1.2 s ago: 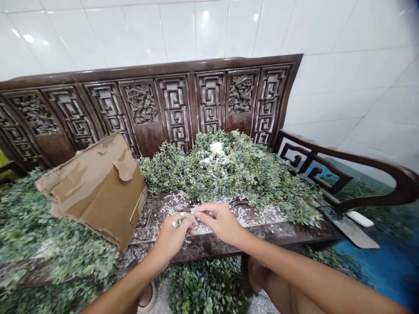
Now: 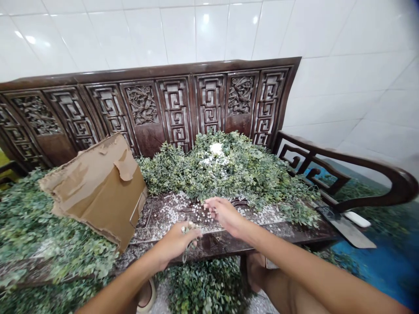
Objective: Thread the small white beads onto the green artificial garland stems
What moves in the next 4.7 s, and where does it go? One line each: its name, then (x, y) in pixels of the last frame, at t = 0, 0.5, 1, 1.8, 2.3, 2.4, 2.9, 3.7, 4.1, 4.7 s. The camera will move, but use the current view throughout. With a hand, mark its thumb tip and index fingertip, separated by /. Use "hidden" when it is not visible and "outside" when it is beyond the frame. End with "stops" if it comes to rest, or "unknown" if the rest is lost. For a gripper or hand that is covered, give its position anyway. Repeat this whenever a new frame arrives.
green artificial leaf sprig: (187, 235) (199, 255) hidden hidden hidden hidden hidden hidden hidden hidden
green artificial leaf sprig: hidden hidden hidden hidden (183, 192) (178, 193) (174, 204) (186, 213) (194, 218) (198, 223)
left hand: (202, 230)/(200, 238) (203, 280)/(204, 256) (208, 264)/(206, 251) (203, 194)/(207, 186) (186, 193)/(186, 190) (182, 195)/(182, 196) (179, 200)/(173, 200) (187, 206)/(193, 211) (199, 213)/(201, 218) (200, 211)/(200, 223)
right hand: (207, 202)/(205, 204) (219, 205)/(224, 214) (229, 225)/(232, 217) (227, 222)/(222, 220) (223, 211)/(219, 214) (220, 208)/(218, 212) (214, 203)/(219, 207) (203, 206)/(200, 204) (200, 205)/(200, 210) (200, 208)/(195, 209)

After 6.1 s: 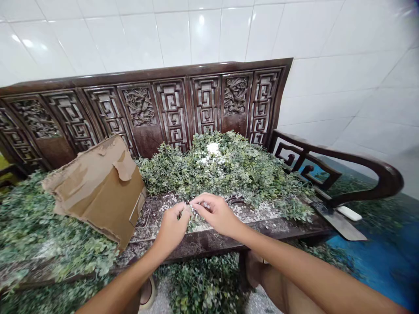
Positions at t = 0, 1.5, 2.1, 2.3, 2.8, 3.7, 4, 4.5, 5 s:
green artificial leaf sprig: (190, 219) (192, 221) (191, 220) (192, 220) (192, 220) (192, 221) (190, 216) (184, 211) (187, 215)
small white beads: (191, 203) (191, 203) (190, 202) (191, 202) (191, 202) (190, 205) (194, 199) (201, 200) (195, 205)
left hand: (189, 208)/(188, 219) (189, 208)/(192, 219) (190, 208)/(191, 219) (190, 208)/(191, 218) (190, 208)/(191, 219) (190, 209)/(191, 220) (189, 204)/(191, 214) (196, 206)/(193, 209) (196, 207)/(196, 212)
right hand: (195, 205)/(190, 207) (196, 206)/(190, 207) (196, 206)/(191, 207) (196, 206)/(190, 208) (196, 204)/(191, 207) (195, 207)/(190, 210) (198, 199)/(193, 199) (198, 195)/(203, 205) (194, 207)/(193, 206)

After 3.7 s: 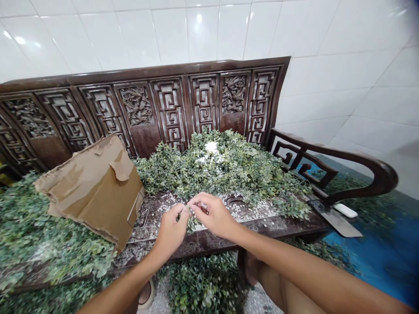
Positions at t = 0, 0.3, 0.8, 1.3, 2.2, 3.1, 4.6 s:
green artificial leaf sprig: (190, 221) (188, 216) (182, 211) (185, 215) (189, 219) (191, 222) (191, 223)
small white beads: (188, 205) (193, 199) (200, 199) (193, 204) (195, 210) (192, 205) (191, 207)
left hand: (189, 208)/(189, 220) (187, 204)/(189, 213) (194, 206)/(191, 209) (194, 207)/(194, 212) (198, 214)/(197, 214) (195, 210)/(195, 218) (191, 209)/(189, 220)
right hand: (193, 207)/(188, 209) (196, 198)/(191, 199) (197, 195)/(202, 205) (193, 206)/(191, 206) (193, 212)/(199, 218) (193, 208)/(190, 208) (191, 207)/(191, 210)

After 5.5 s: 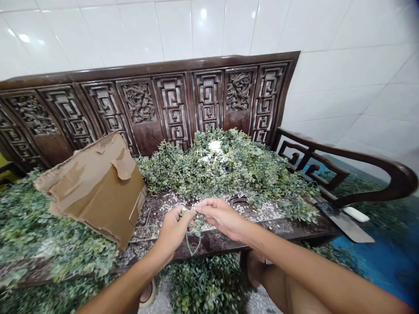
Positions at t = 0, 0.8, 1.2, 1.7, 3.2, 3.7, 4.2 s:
green artificial leaf sprig: (194, 225) (194, 225) (194, 224) (188, 218) (186, 214) stops
left hand: (194, 210)/(191, 221) (195, 210)/(191, 221) (196, 210)/(192, 222) (189, 202)/(188, 208) (198, 213)/(198, 211) (197, 213)/(198, 214) (196, 213)/(198, 218)
right hand: (195, 208)/(197, 211) (194, 209)/(195, 214) (195, 210)/(194, 214) (205, 208)/(205, 204) (199, 210)/(199, 213) (199, 206)/(201, 215) (199, 206)/(203, 216)

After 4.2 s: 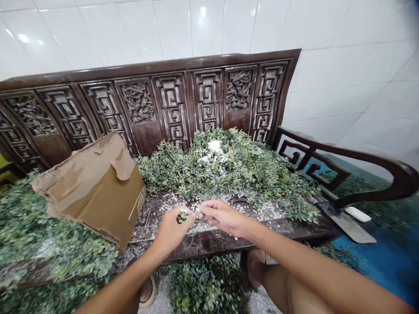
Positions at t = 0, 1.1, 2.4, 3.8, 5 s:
green artificial leaf sprig: (184, 216) (188, 224) (192, 229) hidden hidden
small white beads: (198, 209) (199, 215) (202, 222) hidden hidden
left hand: (195, 213)/(197, 219) (200, 218)/(198, 226) (202, 223)/(197, 232) (182, 228)/(182, 217) (181, 215)/(180, 212)
right hand: (198, 207)/(203, 216) (200, 216)/(204, 221) (203, 224)/(206, 228) (226, 220)/(229, 220) (214, 219)/(210, 214)

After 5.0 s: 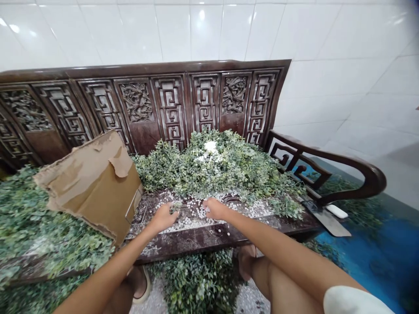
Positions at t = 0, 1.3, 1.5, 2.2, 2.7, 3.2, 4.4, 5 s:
green artificial leaf sprig: (175, 208) (183, 211) (184, 213) (194, 225) (192, 224) (191, 222) (190, 222) (189, 227)
left hand: (177, 212)/(177, 209) (186, 203)/(188, 208) (186, 204)/(189, 214) (191, 210)/(190, 224) (187, 213)/(188, 222) (181, 215)/(184, 218) stops
right hand: (209, 215)/(205, 211) (203, 194)/(208, 196) (197, 200)/(199, 201) (194, 205)/(193, 210) (192, 206)/(194, 211) (188, 205)/(194, 209) stops

